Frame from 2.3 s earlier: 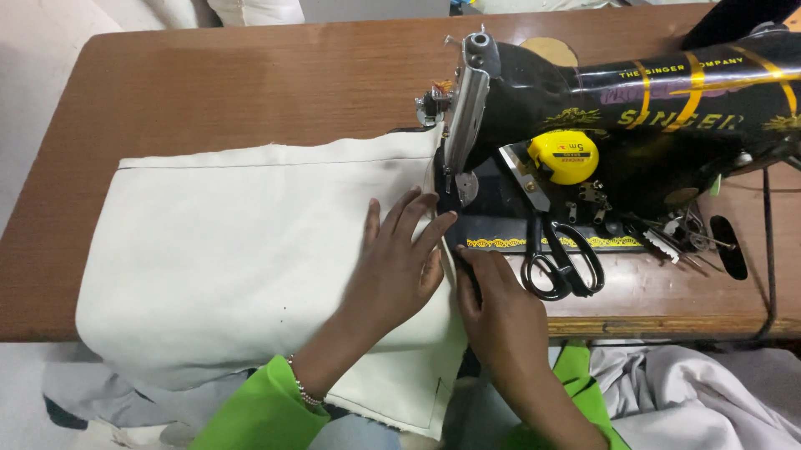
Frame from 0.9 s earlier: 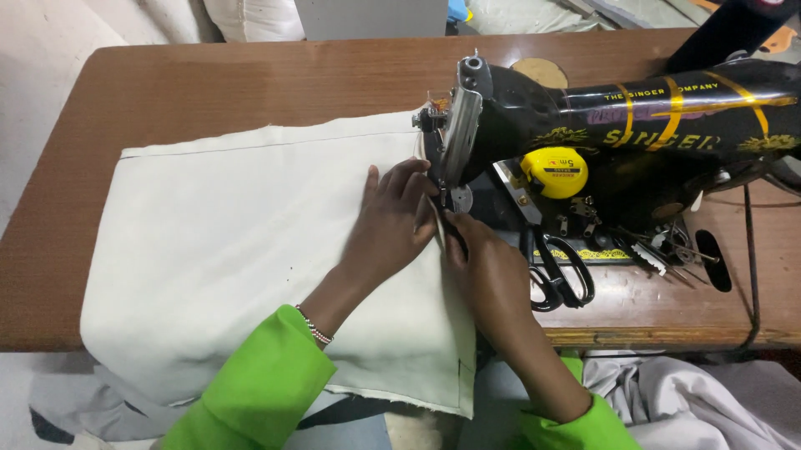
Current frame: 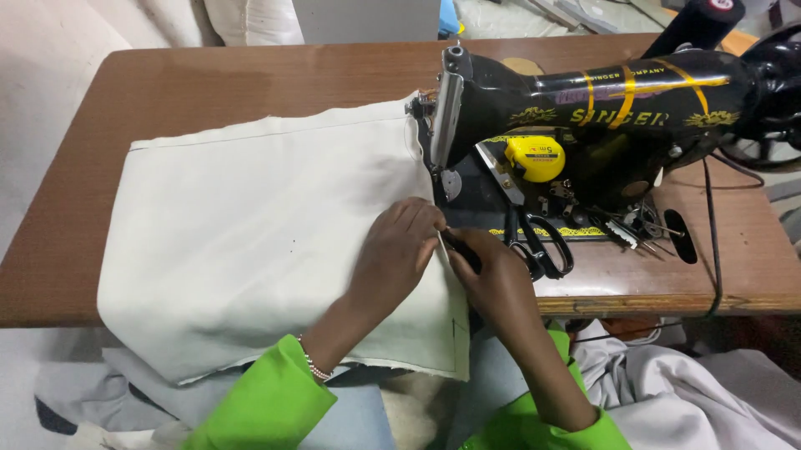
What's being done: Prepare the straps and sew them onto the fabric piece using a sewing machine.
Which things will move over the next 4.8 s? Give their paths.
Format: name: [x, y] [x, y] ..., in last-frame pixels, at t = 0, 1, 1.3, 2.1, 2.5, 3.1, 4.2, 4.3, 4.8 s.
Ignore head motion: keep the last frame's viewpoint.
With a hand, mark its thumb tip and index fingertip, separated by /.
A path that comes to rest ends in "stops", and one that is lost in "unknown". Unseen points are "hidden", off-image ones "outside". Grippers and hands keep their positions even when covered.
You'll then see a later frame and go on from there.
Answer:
white fabric piece: [282, 238] [281, 237] [283, 239] [277, 244] [277, 238] [275, 236] [266, 219] stops
black zipper tape strap: [462, 250] [467, 266] [468, 267] [454, 271] [452, 272] [447, 257] [442, 237] [443, 234] [453, 232]
left hand: [436, 236]/[440, 229] [434, 247]/[423, 243] [447, 263]/[428, 243] [430, 259]/[445, 232] [432, 261]/[442, 230] [430, 248]/[441, 217] [419, 210]/[438, 199] [419, 208]/[440, 197] [432, 238]/[443, 205]
right hand: [445, 253]/[450, 235] [457, 272]/[452, 248] [456, 274]/[450, 249] [449, 284]/[444, 264] [452, 287]/[442, 265] [448, 275]/[441, 252] [450, 260]/[443, 227] [453, 259]/[446, 227] [449, 250]/[443, 219]

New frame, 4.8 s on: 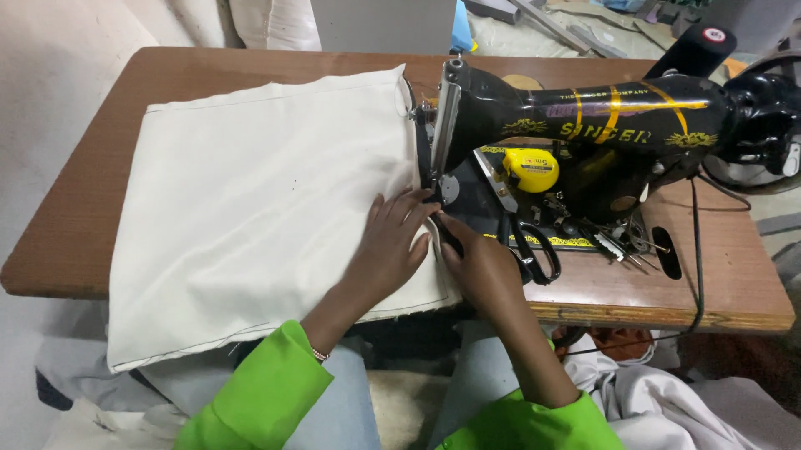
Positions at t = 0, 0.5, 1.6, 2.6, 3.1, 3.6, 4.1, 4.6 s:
white fabric piece: [273, 206] [271, 198] [267, 195] [269, 179] [264, 173] [263, 166] [263, 163] [256, 160]
black zipper tape strap: [447, 234] [457, 243] [443, 255] [446, 258] [444, 248] [441, 241] [438, 239] [437, 229]
left hand: [427, 238]/[440, 207] [425, 232]/[435, 213] [426, 273]/[446, 232] [415, 237]/[426, 226] [417, 223]/[426, 214] [413, 204]/[420, 201] [423, 216]/[438, 205] [407, 201]/[426, 202]
right hand: [442, 250]/[438, 221] [451, 256]/[453, 228] [448, 284]/[443, 268] [434, 267]/[433, 236] [437, 260]/[436, 228] [437, 258]/[436, 224] [433, 254]/[431, 222] [442, 249]/[434, 219]

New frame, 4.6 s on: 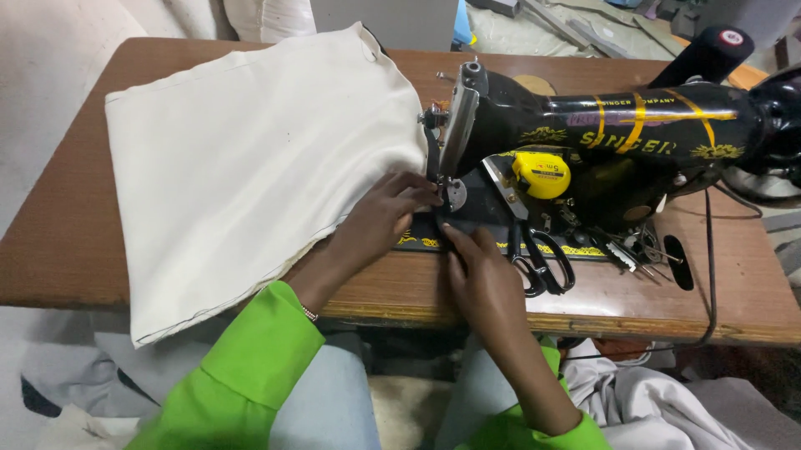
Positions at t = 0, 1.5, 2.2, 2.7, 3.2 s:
black zipper tape strap: [446, 238] [446, 284] stops
left hand: [415, 208]/[435, 209] [415, 207]/[435, 203] [415, 212]/[433, 207] [414, 210]/[436, 196] [417, 206]/[435, 188]
right hand: [451, 258]/[443, 227] [666, 205]/[653, 226] [713, 177]/[685, 211] [665, 203]/[653, 227] [663, 204]/[648, 219]

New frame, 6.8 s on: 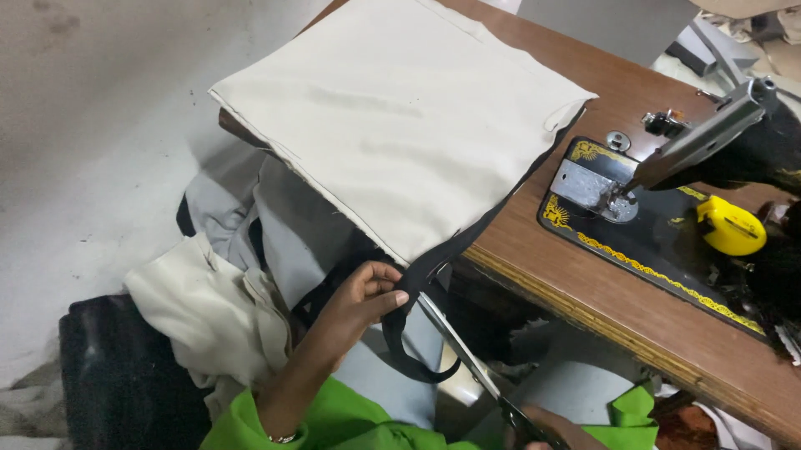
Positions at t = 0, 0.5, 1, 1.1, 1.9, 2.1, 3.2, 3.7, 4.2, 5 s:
black zipper tape strap: [398, 312] [379, 315] [444, 316] [476, 335] [530, 366] [515, 365] [478, 428] [474, 403] stops
black-handled scissors: [494, 391] [464, 343] [645, 348] [682, 358] [682, 276] [682, 276] [682, 276] [679, 280] [664, 350] outside
left hand: [403, 293]/[400, 282] [385, 300]/[377, 288] [448, 308]/[451, 309] [483, 322]/[500, 327] [510, 355]/[510, 351] [516, 389]/[514, 386] [483, 436]/[497, 421] [485, 431]/[491, 411] [481, 418]/[474, 395] [491, 428]/[481, 403]
right hand: [517, 428]/[511, 436] [486, 372]/[463, 374] [641, 400]/[635, 388] [672, 406]/[674, 392] [533, 388]/[530, 386] [522, 395]/[526, 390] outside [661, 334]/[697, 320] [661, 432]/[630, 396] outside

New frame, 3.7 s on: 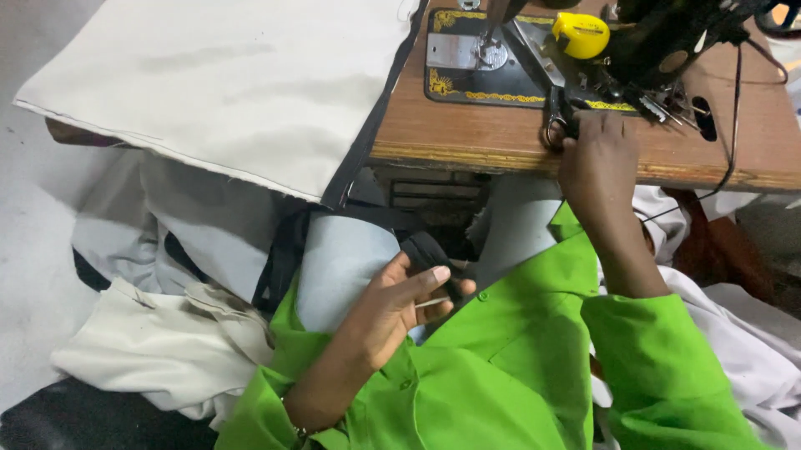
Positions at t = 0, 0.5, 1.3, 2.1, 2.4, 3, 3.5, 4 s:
black zipper tape strap: [429, 259] [424, 253] [425, 256] [460, 282] [461, 281] [460, 286] [457, 286] [458, 275]
black-handled scissors: [557, 94] [562, 149] [484, 324] [548, 116] [543, 72] stops
left hand: [446, 273]/[447, 259] [438, 265]/[428, 255] [449, 267]/[435, 256] [481, 310]/[477, 285] [477, 310]/[474, 291] [479, 310]/[476, 295] [473, 316]/[454, 314] [471, 306]/[451, 310]
right hand: [561, 145]/[581, 117] [584, 212]/[554, 200] [471, 380]/[481, 361] [545, 150]/[559, 164] [579, 79]/[571, 72] [590, 80]/[576, 69] [597, 74]/[589, 68] [536, 218]/[536, 216]

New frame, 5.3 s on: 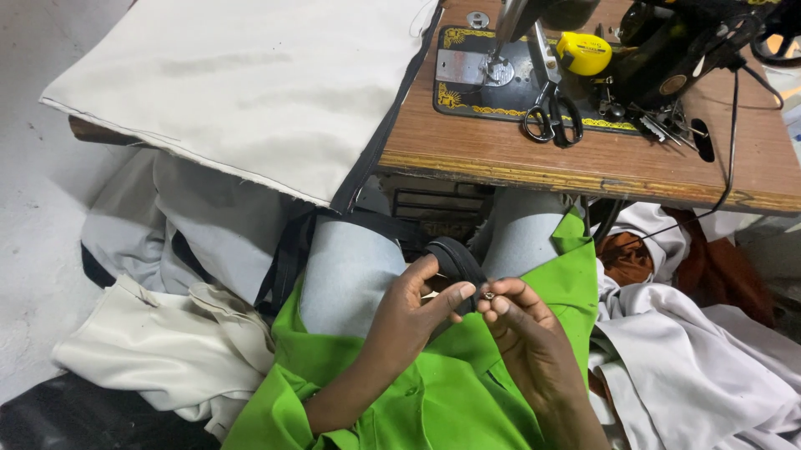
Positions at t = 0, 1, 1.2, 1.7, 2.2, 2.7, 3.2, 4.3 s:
black zipper tape strap: [459, 264] [457, 261] [458, 261] [464, 275] [478, 282] [479, 291] [489, 282] [486, 284]
small metal zipper slider: [488, 295] [478, 296] [479, 297] [477, 314] [479, 323] [479, 329] [478, 309] [472, 310]
left hand: [472, 285]/[473, 285] [472, 292]/[475, 262] [475, 296]/[476, 265] [473, 310]/[463, 302] [473, 317]/[475, 293] [471, 322]/[473, 310] [471, 301]/[474, 296] [470, 305]/[476, 296]
right hand: [497, 302]/[494, 289] [482, 307]/[476, 301] [483, 307]/[478, 304] [483, 305]/[485, 307] [492, 297]/[485, 295] [498, 313]/[488, 310] stops

